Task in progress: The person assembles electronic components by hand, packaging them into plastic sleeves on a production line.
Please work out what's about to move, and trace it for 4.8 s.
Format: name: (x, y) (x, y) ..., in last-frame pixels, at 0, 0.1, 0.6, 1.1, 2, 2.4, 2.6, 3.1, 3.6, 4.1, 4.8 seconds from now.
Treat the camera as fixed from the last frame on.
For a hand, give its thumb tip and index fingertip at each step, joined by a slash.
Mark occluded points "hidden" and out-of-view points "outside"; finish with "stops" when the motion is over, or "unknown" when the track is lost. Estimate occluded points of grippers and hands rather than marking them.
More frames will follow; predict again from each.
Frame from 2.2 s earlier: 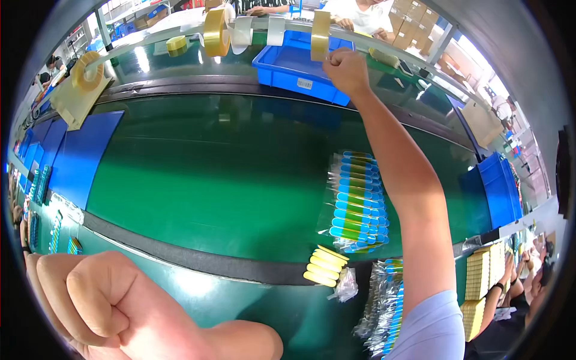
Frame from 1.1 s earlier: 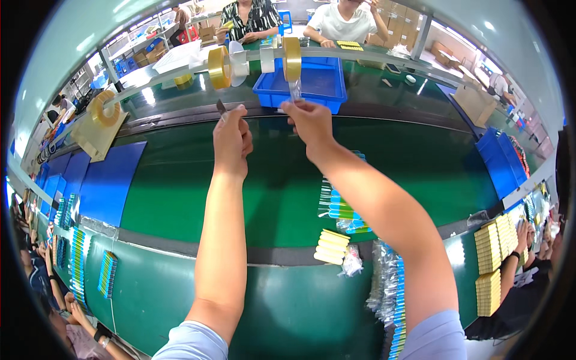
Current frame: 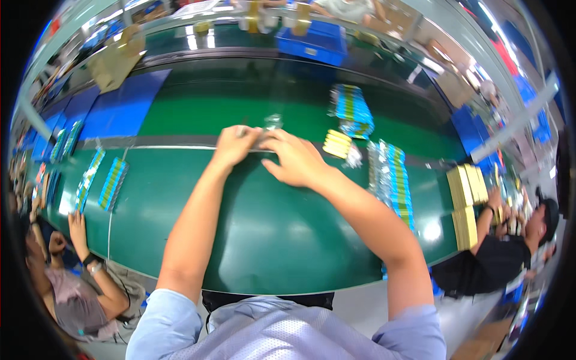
white-handled blade: (242, 130) (237, 132) (227, 132) (227, 208) (247, 187) (258, 193) (274, 192) (311, 189) (299, 203) (290, 206) (289, 207)
roll of clear tape: (302, 18) (303, 26) (313, 26) (308, 27) (296, 30) (295, 30) (295, 33) hidden hidden hidden hidden
crinkled scrap of clear tape: (273, 124) (266, 122) (257, 139) (252, 198) (260, 200) (255, 201) (252, 202) (246, 203) (250, 216) (255, 220) (253, 223)
left hand: (260, 130)/(258, 139) (258, 134)/(257, 141) (250, 142)/(246, 145) (244, 210)/(240, 206) (258, 179)/(273, 189) (268, 196)/(274, 194) (271, 205)/(273, 188) (251, 194)/(252, 172) (257, 225)/(264, 181) stops
right hand: (269, 162)/(265, 148) (273, 148)/(273, 144) (429, 163)/(434, 153) (276, 207)/(282, 193) (263, 217)/(276, 207) (263, 205)/(271, 193) (260, 201)/(266, 192) (307, 188)/(307, 185) (294, 204)/(296, 203) (285, 207)/(287, 205) (286, 208)/(286, 205)

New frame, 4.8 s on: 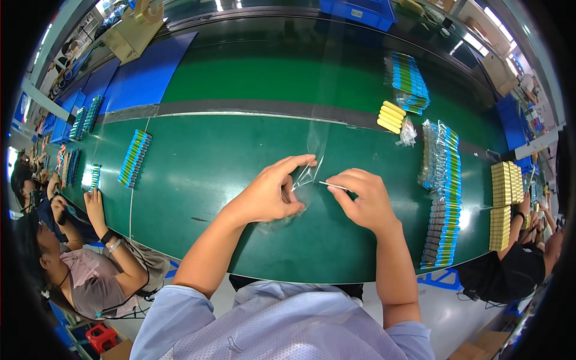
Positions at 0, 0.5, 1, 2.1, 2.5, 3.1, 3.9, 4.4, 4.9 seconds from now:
white-handled blade: (335, 185) (351, 184) (336, 186) (372, 163) (319, 180) (373, 148) (375, 193) stops
crinkled scrap of clear tape: (293, 202) (292, 200) (293, 203) (286, 209) (290, 202) (335, 142) stops
left hand: (300, 207)/(315, 158) (298, 210)/(310, 155) (302, 213)/(314, 154) (299, 214)/(304, 146) (302, 184)/(288, 126) (277, 153)/(278, 136) (272, 142)/(270, 129) (266, 139)/(269, 129) (261, 202)/(268, 186)
right hand: (334, 189)/(334, 185) (352, 185)/(349, 181) (334, 188)/(332, 183) (374, 168)/(367, 160) (325, 189)/(312, 185) (373, 161)/(371, 157) unknown

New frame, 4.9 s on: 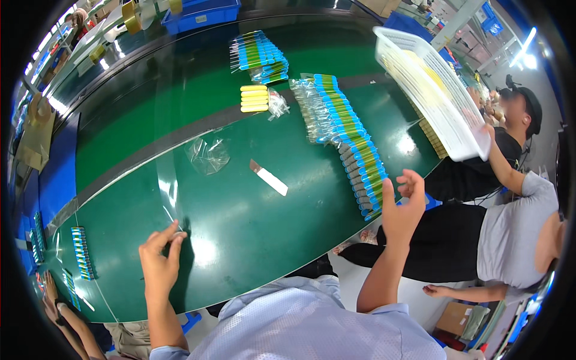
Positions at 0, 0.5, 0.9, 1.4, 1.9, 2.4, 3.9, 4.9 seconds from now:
roll of clear tape: (176, 5) (147, 19) (125, 33) hidden hidden hidden (134, 13) (134, 13)
crinkled scrap of clear tape: (209, 155) (209, 155) (209, 155) (209, 155) (209, 155) (209, 155) (218, 119) (282, 123)
strip of blue-green sleeved pieces: (372, 198) (409, 183) (270, 232) (194, 216) (188, 222) (187, 218) (183, 237) (183, 237)
left hand: (179, 238)/(176, 221) (175, 237)/(174, 225) (180, 232)/(182, 226) (191, 234)/(190, 225) (191, 233)/(186, 228) (197, 242)/(201, 242) (207, 262)/(205, 255) (224, 246)/(221, 229)
right hand: (383, 181)/(396, 174) (411, 172)/(418, 168) (262, 195)/(264, 187) (193, 186)/(193, 175) (193, 191)/(193, 180) (195, 192)/(194, 181) (233, 118)/(228, 106) (276, 99)/(277, 91)

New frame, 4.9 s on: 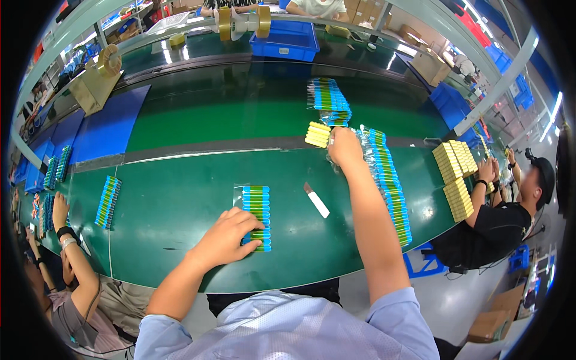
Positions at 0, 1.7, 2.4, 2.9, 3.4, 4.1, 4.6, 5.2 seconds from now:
crinkled scrap of clear tape: (334, 162) (277, 217) (231, 192) (228, 196) (255, 222) (266, 223) hidden hidden
crumpled ball of tape: (331, 144) (331, 144) (333, 142) (283, 198) (280, 213) (272, 222) (258, 228) (275, 243)
left hand: (260, 245)/(263, 230) (264, 217)/(269, 212) (231, 208)/(225, 203) (236, 213)/(229, 207) (247, 225)/(235, 223) (252, 226)/(256, 225) (262, 228)/(260, 211) (265, 255)/(263, 250)
right hand: (334, 141)/(336, 135) (284, 206)/(293, 200) (330, 141)/(336, 133) (288, 210)/(288, 179) (280, 222)/(282, 204) (274, 227)/(271, 215) (267, 244)/(263, 220) (275, 244)/(258, 223)

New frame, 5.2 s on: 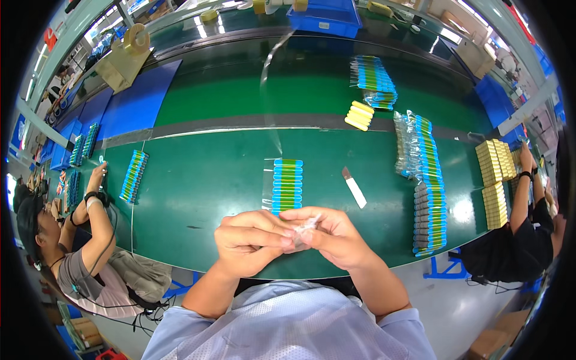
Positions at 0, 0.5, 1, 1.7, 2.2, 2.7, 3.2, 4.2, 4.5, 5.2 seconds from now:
crumpled ball of tape: (302, 233) (295, 233) (299, 233) (307, 240) (295, 245) (232, 155) stops
strip of blue-green sleeved pieces: (287, 193) (287, 193) (287, 193) (287, 193) (287, 193) (287, 193) (287, 193) (287, 193) (287, 193) (298, 221)
strip of blue-green sleeved pieces: hidden hidden hidden (433, 235) (433, 235) (433, 235) (468, 217) (310, 152) (305, 152) (311, 152)
left hand: (290, 245)/(288, 241) (300, 241)/(297, 223) (298, 231)/(304, 216) (298, 249)/(303, 232) (301, 249)/(308, 233) (237, 155)/(234, 136) (294, 233)/(301, 211) (296, 238)/(303, 206) (296, 237)/(302, 207) (300, 232)/(305, 200)
right hand: (303, 234)/(287, 208) (312, 226)/(300, 220) (305, 255)/(287, 235) (302, 249)/(298, 244) (301, 261)/(319, 253) (444, 216)/(454, 212) (486, 200)/(488, 194) (321, 125)/(320, 122) (316, 124)/(316, 120) (321, 122)/(319, 115)

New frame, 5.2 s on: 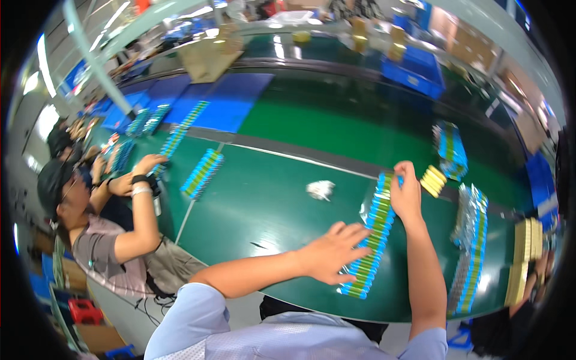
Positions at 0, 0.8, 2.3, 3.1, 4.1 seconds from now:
strip of blue-green sleeved pieces: (364, 265) (353, 273) (346, 292) (342, 295) (342, 295)
strip of blue-green sleeved pieces: (382, 202) (379, 205) (367, 233) (361, 236) (361, 236)
strip of blue-green sleeved pieces: (464, 292) (464, 292) (390, 179) (383, 179) (388, 182)
left hand: (354, 274)/(368, 247) (356, 284)/(371, 252) (354, 270)/(373, 235) (362, 250)/(367, 223) (360, 237)/(371, 220)
right hand: (397, 178)/(398, 170) (493, 267)/(505, 266) (391, 176)/(394, 164) (382, 178)/(390, 170) (460, 262)/(469, 260)

